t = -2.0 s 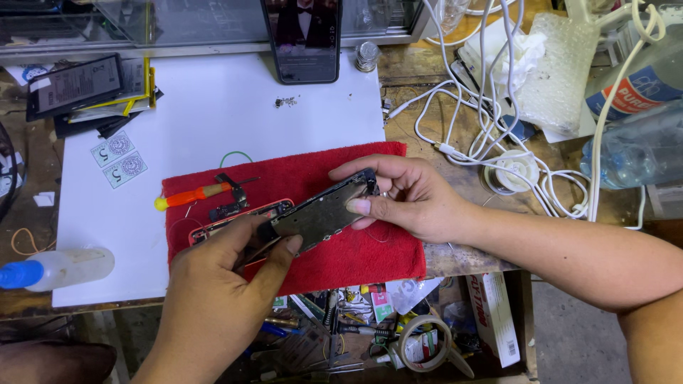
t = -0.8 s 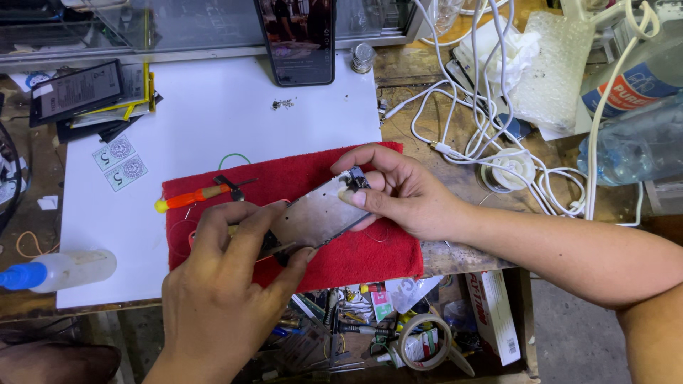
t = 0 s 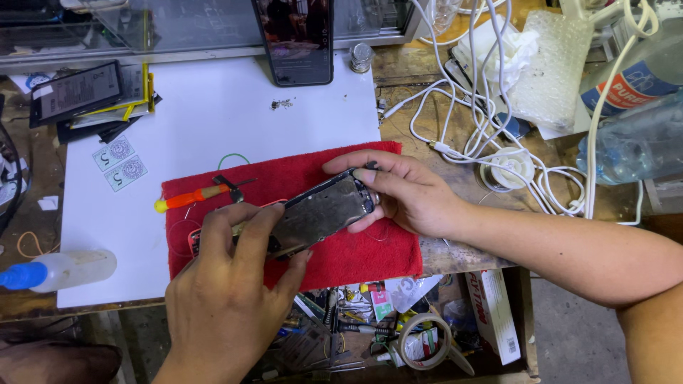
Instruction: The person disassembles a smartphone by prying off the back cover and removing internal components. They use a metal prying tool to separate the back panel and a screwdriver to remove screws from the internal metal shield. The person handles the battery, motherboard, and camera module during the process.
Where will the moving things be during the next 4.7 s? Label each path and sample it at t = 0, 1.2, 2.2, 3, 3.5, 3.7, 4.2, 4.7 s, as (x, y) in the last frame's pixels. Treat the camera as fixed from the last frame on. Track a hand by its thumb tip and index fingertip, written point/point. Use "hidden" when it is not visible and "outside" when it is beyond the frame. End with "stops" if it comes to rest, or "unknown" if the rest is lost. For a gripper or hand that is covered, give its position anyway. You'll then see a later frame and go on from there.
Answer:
black phone screen assembly: (317, 213) (325, 212) (315, 208) (311, 222) (308, 223) (311, 224) (317, 227) (329, 230)
metal shield plate: (320, 213) (288, 201) (273, 277) (302, 301) (303, 302) (304, 305) (312, 306) (346, 322)
left hand: (302, 254)/(275, 205) (241, 224)/(239, 206) (237, 232)/(246, 219) (270, 243)/(273, 245) (271, 244)/(272, 250) (276, 248)/(273, 257) (283, 246)/(276, 268) (320, 263)/(306, 275)
right hand: (366, 172)/(331, 168) (369, 166)/(339, 163) (365, 173)/(337, 161) (354, 204)/(357, 190) (362, 195)/(358, 188) (362, 199)/(357, 191) (359, 207)/(363, 196) (356, 205)/(356, 194)

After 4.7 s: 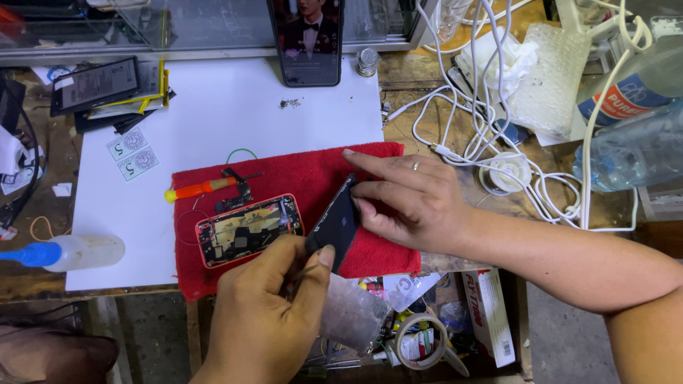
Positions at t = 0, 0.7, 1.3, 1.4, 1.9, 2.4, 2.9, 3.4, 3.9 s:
black phone screen assembly: (334, 225) (306, 205) (305, 211) (305, 212) (302, 203) (300, 214) (295, 211) (298, 216) (301, 215)
metal shield plate: (348, 313) (302, 278) (298, 281) (295, 281) (277, 252) (302, 224) (307, 223) (304, 215) (304, 216)
left hand: (325, 255)/(311, 267) (269, 226)/(272, 256) (266, 225)/(269, 256) (265, 225)/(268, 251) (229, 221)/(230, 206) (268, 227)/(259, 210) (278, 225)/(254, 202) (299, 253)/(260, 192) (288, 237)/(266, 204)
right hand: (360, 203)/(361, 192) (375, 169)/(368, 166) (366, 208)/(339, 168) (363, 217)/(339, 178) (361, 203)/(348, 170) (361, 214)/(345, 182) (363, 213)/(348, 180) (363, 206)/(349, 173) (362, 218)/(346, 165)

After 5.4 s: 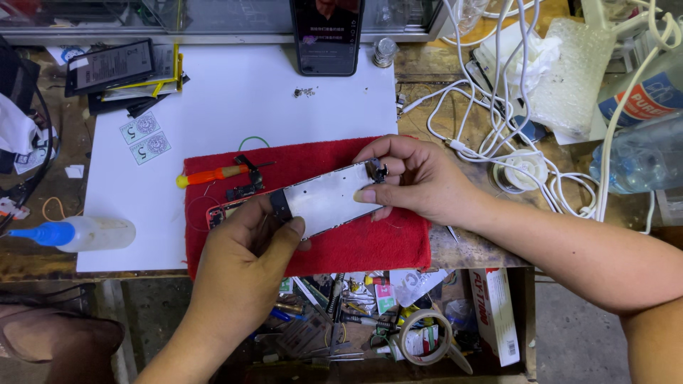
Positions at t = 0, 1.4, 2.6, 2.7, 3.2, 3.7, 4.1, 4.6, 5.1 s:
metal shield plate: (330, 199) (326, 201) (333, 210) stops
left hand: (300, 223)/(306, 209) (303, 221)/(304, 210) (308, 230)/(305, 219) (309, 230)/(306, 221) (308, 231)/(305, 222) (309, 232)/(306, 225) (308, 233)/(305, 223) (308, 231)/(305, 222) (309, 235)/(302, 229)
right hand: (370, 196)/(357, 165) (379, 199)/(374, 166) (388, 188)/(373, 179) (389, 187)/(375, 179) (388, 185)/(375, 177) (395, 179)/(375, 184) (387, 185)/(371, 181) (382, 186)/(378, 177) (375, 199)/(376, 185)

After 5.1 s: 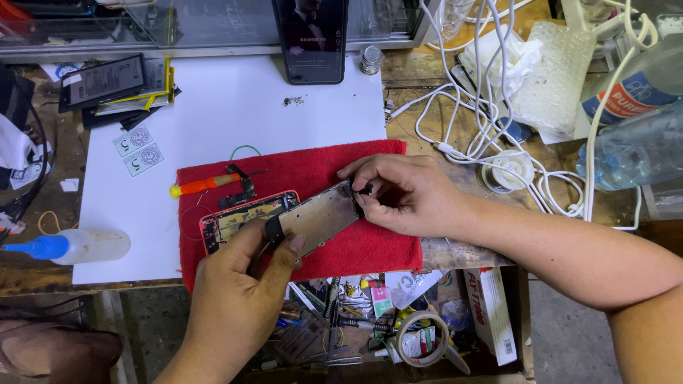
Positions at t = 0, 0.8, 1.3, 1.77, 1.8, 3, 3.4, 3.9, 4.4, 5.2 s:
right hand: (362, 204)/(363, 190) (366, 193)/(365, 184) (366, 194)/(365, 185) (365, 193)/(362, 185) (365, 193)/(362, 186) (359, 196)/(361, 185) (365, 180)/(363, 168) (366, 193)/(352, 162) (362, 185)/(351, 182) (357, 203)/(356, 191)

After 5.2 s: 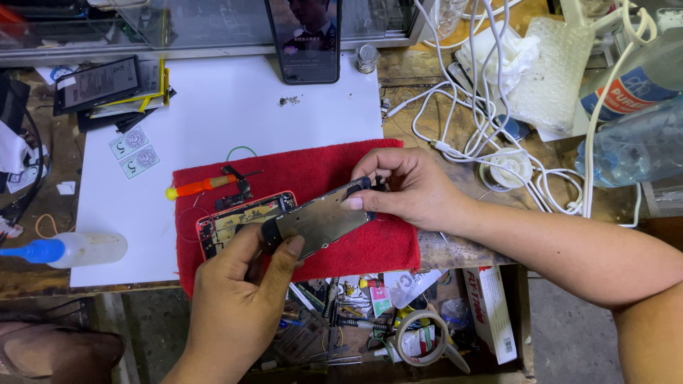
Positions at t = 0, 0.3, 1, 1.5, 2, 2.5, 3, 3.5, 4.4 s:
left hand: (298, 246)/(296, 241) (300, 241)/(296, 232) (291, 235)/(292, 229) (296, 238)/(294, 226) (295, 238)/(293, 228) (296, 244)/(293, 233) (295, 237)/(291, 224) (285, 241)/(279, 221) (285, 240)/(278, 219)
right hand: (356, 202)/(355, 191) (358, 192)/(353, 185) (355, 195)/(345, 183) (357, 186)/(345, 182) (356, 194)/(345, 184) (354, 196)/(350, 190) (360, 189)/(352, 184) (358, 191)/(348, 187) (359, 208)/(355, 200)

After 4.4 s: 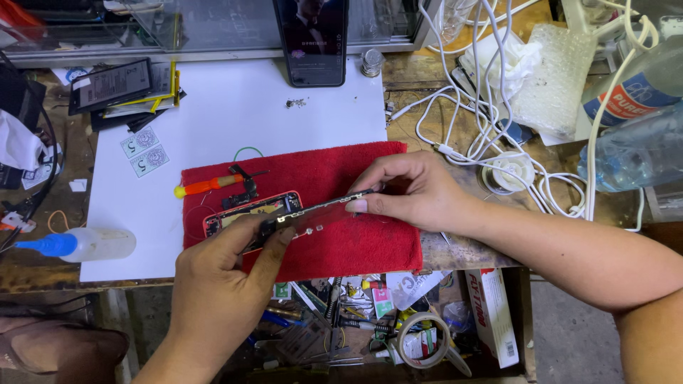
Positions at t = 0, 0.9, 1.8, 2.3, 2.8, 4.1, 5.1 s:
black phone screen assembly: (318, 209) (317, 205) (337, 224) (337, 199) stops
metal shield plate: (318, 215) (319, 209) (340, 224) (339, 198) stops
orange screwdriver with yellow cap: (213, 183) (213, 183) (213, 183) (213, 183) (213, 183) (176, 221) (182, 219)
left hand: (288, 235)/(282, 215) (285, 227)/(276, 212) (272, 236)/(280, 232) (309, 329)/(312, 314) (263, 282)/(259, 266) (170, 222)/(166, 212) (189, 217)/(129, 214)
right hand: (361, 206)/(358, 199) (365, 231)/(362, 191) (360, 255)/(350, 225) (356, 225)/(346, 197) (357, 223)/(345, 194) (355, 226)/(344, 195) (351, 222)/(339, 190)

